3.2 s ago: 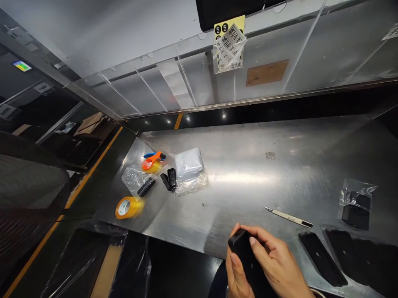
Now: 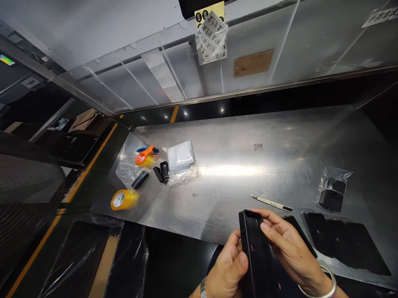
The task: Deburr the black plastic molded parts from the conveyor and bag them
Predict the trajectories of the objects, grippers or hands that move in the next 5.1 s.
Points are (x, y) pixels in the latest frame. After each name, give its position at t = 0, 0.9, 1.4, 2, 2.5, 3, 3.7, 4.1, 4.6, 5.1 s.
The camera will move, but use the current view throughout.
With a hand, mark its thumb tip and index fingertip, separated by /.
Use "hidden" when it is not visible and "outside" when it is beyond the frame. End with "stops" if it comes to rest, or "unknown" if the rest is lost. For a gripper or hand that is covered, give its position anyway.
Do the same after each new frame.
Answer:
black plastic molded housing: (259, 255) (257, 260) (244, 245) (250, 252) (248, 251) (251, 257) (254, 268) (256, 270) (249, 261) (253, 274)
left hand: (246, 256)/(257, 232) (256, 282)/(267, 244) (250, 250)/(252, 234) (245, 250)/(251, 252) (243, 250)/(249, 251) (253, 265)/(262, 252) (256, 290)/(255, 254) unknown
right hand: (260, 221)/(250, 211) (256, 220)/(242, 215) (256, 240)/(245, 227) (254, 248)/(249, 240) (253, 248)/(247, 240) (255, 233)/(243, 221) (264, 256)/(258, 255) (269, 267)/(269, 269) (262, 255)/(247, 242) (260, 276)/(256, 266)

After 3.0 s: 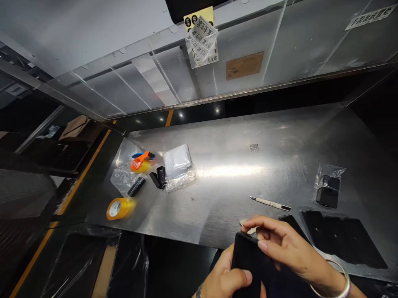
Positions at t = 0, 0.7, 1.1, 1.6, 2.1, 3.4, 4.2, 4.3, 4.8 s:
black plastic molded housing: (252, 265) (256, 276) (257, 280) (250, 268) (254, 282) (248, 273) (248, 281) (247, 283) (240, 267)
left hand: (255, 274)/(262, 257) outside/(256, 259) unknown
right hand: (254, 240)/(242, 227) (265, 264)/(259, 263) (270, 275)/(270, 277) (263, 263)/(247, 249) (261, 285)/(257, 274) (262, 268)/(250, 263) (266, 289)/(249, 274) (262, 286)/(249, 274) (253, 215)/(247, 217)

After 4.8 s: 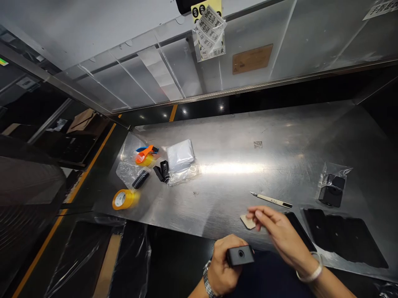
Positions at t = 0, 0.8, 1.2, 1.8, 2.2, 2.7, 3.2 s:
black plastic molded housing: (240, 256) (232, 262) (234, 271) (237, 276) stops
slim deburring craft knife: (272, 199) (271, 197) (282, 253) (283, 262) (284, 263) (286, 266) (288, 268)
left hand: (247, 260)/(250, 253) (249, 278)/(241, 260) (252, 283)/(242, 260) (256, 289)/(247, 265) (257, 291)/(247, 267) (258, 290)/(247, 269) (259, 292)/(249, 271)
right hand: (255, 209)/(248, 211) (259, 193)/(260, 191) (260, 244)/(270, 260) (253, 256)/(273, 273) (254, 257)/(274, 275) (255, 260)/(275, 278) (256, 261)/(275, 278)

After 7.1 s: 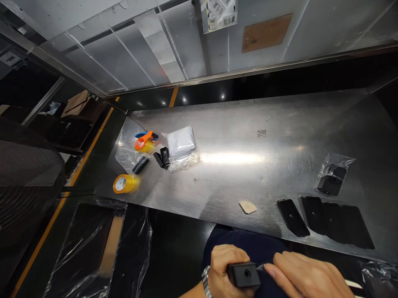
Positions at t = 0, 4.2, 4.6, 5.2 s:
black plastic molded housing: (244, 275) (245, 267) (245, 267) (241, 262)
left hand: outside/(252, 269) (260, 279)/(253, 258) (261, 283)/(253, 259) (258, 275)/(248, 261)

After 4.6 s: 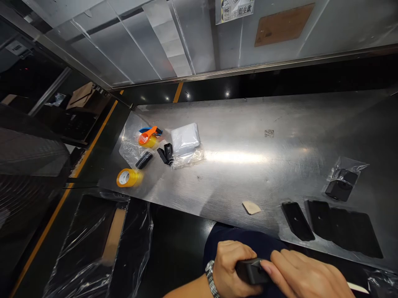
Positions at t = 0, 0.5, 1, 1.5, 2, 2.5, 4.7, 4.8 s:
black plastic molded housing: (252, 272) (247, 265) (246, 269) (247, 272) (246, 271) (245, 268) (200, 215) (202, 211)
slim deburring craft knife: hidden (312, 267) (309, 274) (311, 276) (305, 266) (310, 272) (265, 192) (265, 192)
left hand: (269, 289)/(260, 263) (265, 280)/(255, 265) (267, 288)/(256, 270) (269, 291)/(258, 269) (269, 293)/(257, 271) (265, 287)/(255, 270) (205, 204)/(209, 209) (204, 209)/(215, 220)

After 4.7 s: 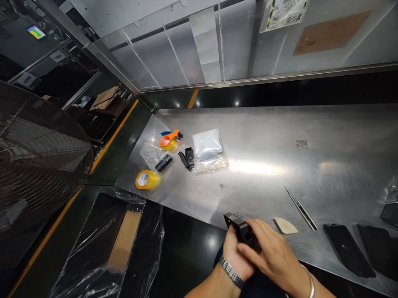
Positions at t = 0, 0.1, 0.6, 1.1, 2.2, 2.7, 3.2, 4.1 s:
black plastic molded housing: (241, 231) (246, 227) (268, 265) outside (279, 233) hidden hidden (213, 190)
left hand: (241, 218)/(250, 225) (244, 224)/(260, 239) (256, 259)/(262, 245) (283, 264)/(277, 272) (250, 226)/(253, 221) unknown
right hand: (243, 244)/(242, 224) (250, 232)/(246, 222) (268, 269)/(264, 258) (297, 292)/(288, 282) (292, 232)/(281, 226) unknown

